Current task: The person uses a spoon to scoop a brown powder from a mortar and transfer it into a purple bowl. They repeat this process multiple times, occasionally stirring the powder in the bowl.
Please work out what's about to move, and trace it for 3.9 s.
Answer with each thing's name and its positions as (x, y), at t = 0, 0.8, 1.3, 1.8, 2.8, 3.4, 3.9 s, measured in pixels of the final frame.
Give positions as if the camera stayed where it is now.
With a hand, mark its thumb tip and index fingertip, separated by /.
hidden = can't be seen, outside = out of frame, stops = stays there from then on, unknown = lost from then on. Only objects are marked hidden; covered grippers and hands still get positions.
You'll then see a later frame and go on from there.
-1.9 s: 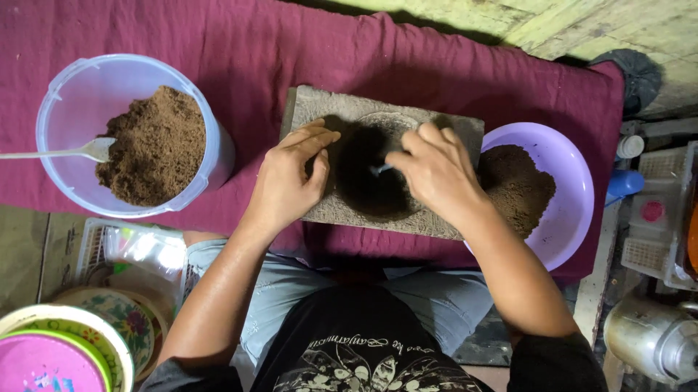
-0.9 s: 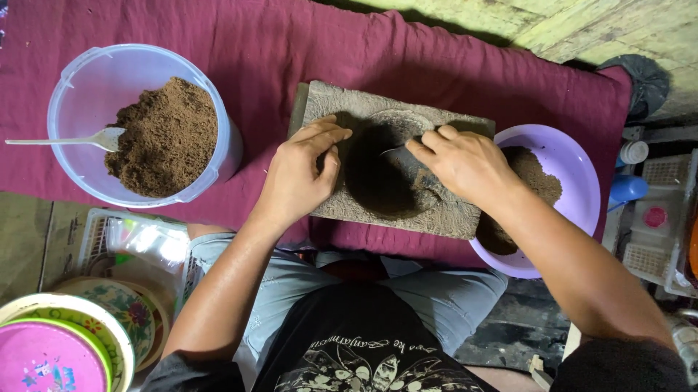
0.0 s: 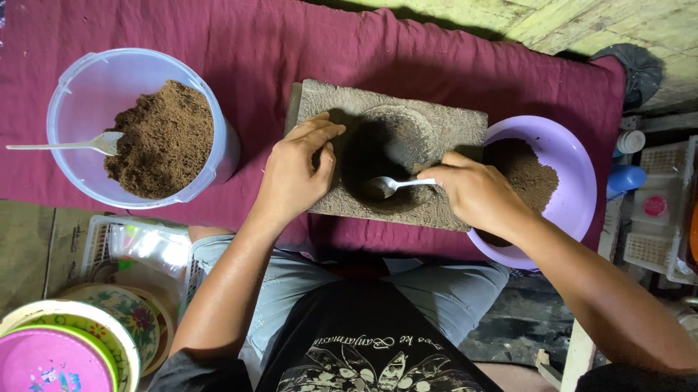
metal spoon: (410, 183) (428, 162) (540, 185) (570, 219) (545, 217) (553, 231) (562, 234)
left hand: (328, 146)/(344, 132) (312, 159)/(344, 135) (444, 161)/(477, 156) (519, 229)/(532, 182) (513, 233)/(529, 187) (491, 258)/(501, 208) (384, 250)/(399, 234)
right hand: (445, 179)/(424, 179) (487, 149)/(450, 149) (602, 185)/(566, 175) (583, 225)/(588, 228) (559, 224)/(549, 220) (583, 230)/(585, 232) (578, 236)/(574, 232)

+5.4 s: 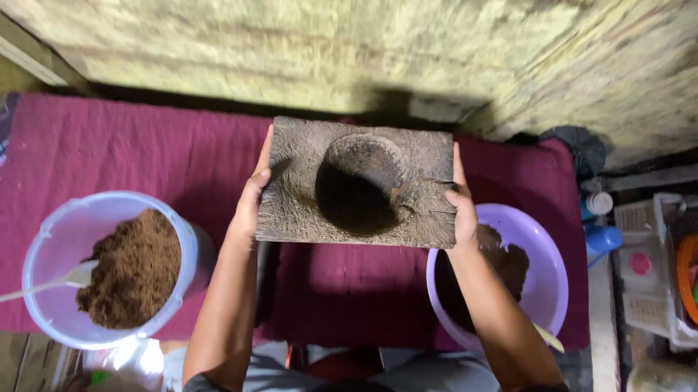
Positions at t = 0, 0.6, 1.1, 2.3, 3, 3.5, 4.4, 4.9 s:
metal spoon: (542, 333) (542, 333) (542, 333) (519, 357) (386, 353) (385, 352) (382, 345) (382, 345)
wooden block mortar: (358, 183) (358, 164) stops
purple bowl: (497, 279) (497, 279) (497, 279) (483, 306) (355, 307) stops
left hand: (274, 170)/(277, 125) (275, 141)/(278, 111) (277, 213)/(265, 174) (411, 287)/(412, 281) (279, 302)/(290, 292) (279, 311)/(286, 298) (278, 326)/(283, 317) (262, 330)/(261, 312)
right hand: (436, 199)/(449, 141) (435, 168)/(446, 125) (461, 229)/(476, 194) (562, 316)/(554, 300) (428, 306)/(428, 289) (425, 306)/(426, 291) (430, 309)/(427, 296) (435, 311)/(437, 294)

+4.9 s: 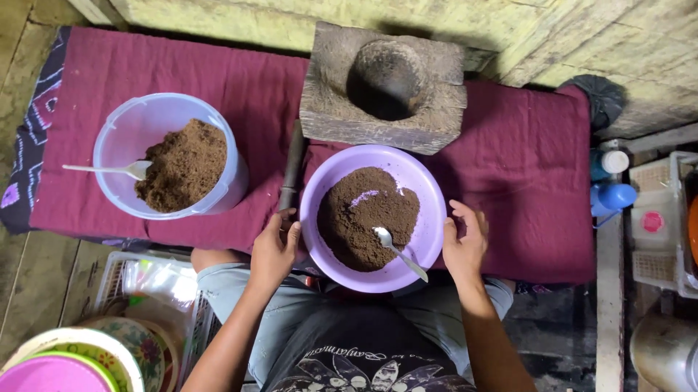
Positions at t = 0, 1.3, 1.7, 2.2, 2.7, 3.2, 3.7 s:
metal spoon: (400, 254) (400, 254) (400, 254) (400, 254) (400, 254) (400, 254) (399, 233)
translucent blue bucket: (168, 156) (202, 167) (210, 171) stops
white plastic spoon: (107, 169) (144, 179) (146, 184) (161, 186) (154, 181) (277, 230) (331, 214)
left hand: (295, 224)/(294, 212) (137, 203)/(143, 189) (134, 200)/(120, 180) (156, 183)/(162, 177) (129, 182)/(145, 179) (272, 248)/(270, 241) (334, 215)/(328, 212)
right hand: (450, 221)/(452, 204) (253, 133)/(247, 127) (267, 138)/(261, 133) (314, 159)/(302, 148) (401, 192)/(391, 179) (405, 251)/(401, 235) (409, 240)/(407, 235)

